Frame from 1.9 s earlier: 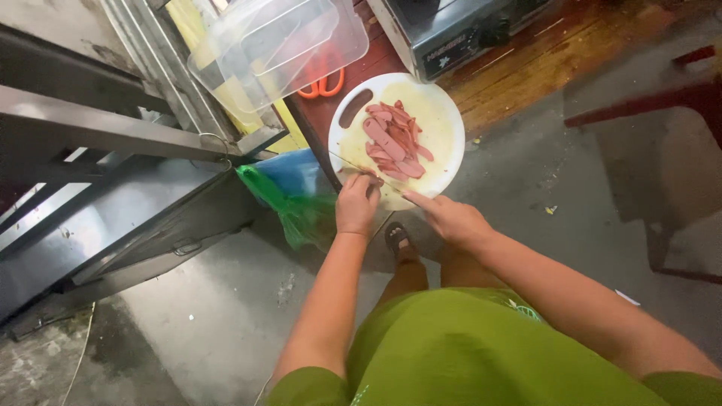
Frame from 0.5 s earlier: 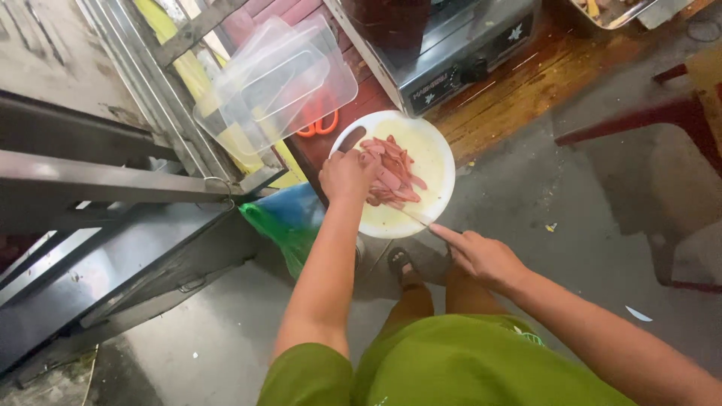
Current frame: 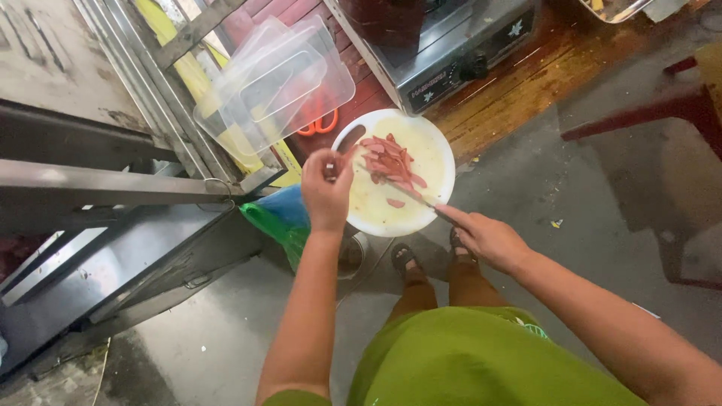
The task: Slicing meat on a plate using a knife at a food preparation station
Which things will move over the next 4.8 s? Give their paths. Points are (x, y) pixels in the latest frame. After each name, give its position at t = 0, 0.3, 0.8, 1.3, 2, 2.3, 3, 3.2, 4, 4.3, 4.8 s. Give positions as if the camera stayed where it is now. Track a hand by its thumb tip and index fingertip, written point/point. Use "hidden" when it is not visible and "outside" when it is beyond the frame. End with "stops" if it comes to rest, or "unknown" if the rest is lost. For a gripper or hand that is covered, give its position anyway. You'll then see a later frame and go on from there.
kitchen knife: (408, 192) (402, 192) (387, 203) (394, 199) (392, 192) (397, 207) (417, 213) (408, 214) (409, 217) (391, 207) (403, 215)
long piece of pink sausage: (342, 161) (366, 192) (370, 196) (372, 197) (371, 199) stops
left hand: (345, 168)/(338, 158) (391, 222)/(380, 208) (372, 204)/(365, 190) (370, 204)/(364, 188) (368, 205)/(363, 191) (371, 203)/(366, 196) (371, 204)/(367, 197) (369, 203)/(364, 197) (378, 208)/(365, 201) (373, 211)/(364, 201) (377, 210)/(370, 206)
right hand: (460, 233)/(441, 204) (448, 238)/(431, 207) (439, 250)/(415, 220) (448, 244)/(426, 216) (444, 229)/(423, 203) (449, 241)/(421, 214) (474, 256)/(452, 224) (463, 247)/(440, 221) (465, 254)/(440, 228) (450, 243)/(422, 216) (453, 244)/(432, 221)

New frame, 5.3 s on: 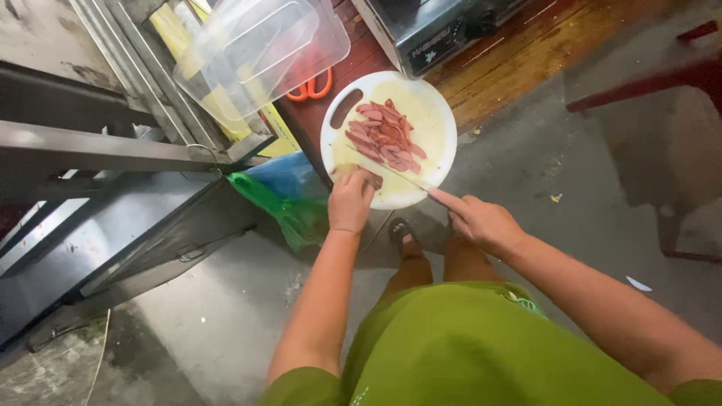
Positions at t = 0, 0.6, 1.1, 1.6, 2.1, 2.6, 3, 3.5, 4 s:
round white cutting board: (388, 140) (388, 140) (388, 140) (388, 140) (388, 140) (388, 140) (388, 140) (386, 143) (382, 171)
kitchen knife: (402, 176) (397, 182) (382, 180) (398, 190) (388, 174) (394, 167) (410, 142) (441, 160) (536, 193)
pile of pink sausage slices: (386, 135) (386, 135) (386, 135) (386, 135) (386, 135) (386, 135) (387, 134) (385, 134) (386, 155)
left hand: (372, 184)/(370, 180) (375, 187)/(371, 181) (375, 187)/(372, 183) (374, 187)/(372, 184) (374, 189)/(371, 187) (375, 189)/(372, 186) (389, 158)/(370, 149) (394, 197)/(404, 210) (382, 220)/(380, 205)
right hand: (456, 216)/(435, 188) (458, 218)/(432, 190) (431, 211)/(411, 190) (453, 226)/(428, 199) (446, 214)/(422, 186) (441, 199)/(416, 175) (459, 183)/(440, 152) (494, 213)/(485, 177) (552, 235)/(549, 199)

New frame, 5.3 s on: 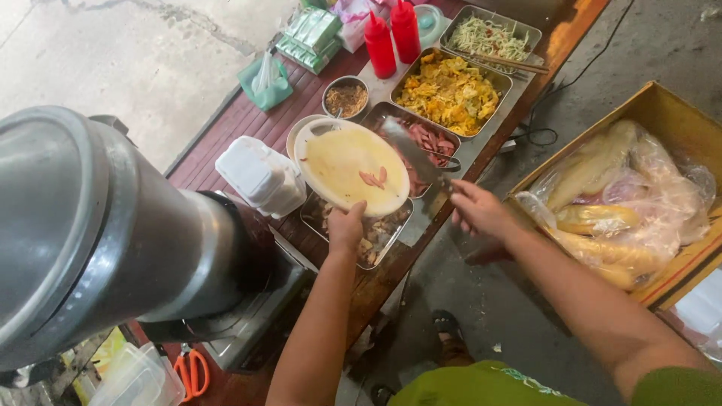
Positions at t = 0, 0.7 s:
round white cutting board: (352, 168) (336, 228)
kitchen knife: (417, 158) (455, 166)
left hand: (370, 203)/(359, 198) (347, 286)/(342, 267)
right hand: (457, 195)/(455, 179) (486, 211)/(481, 198)

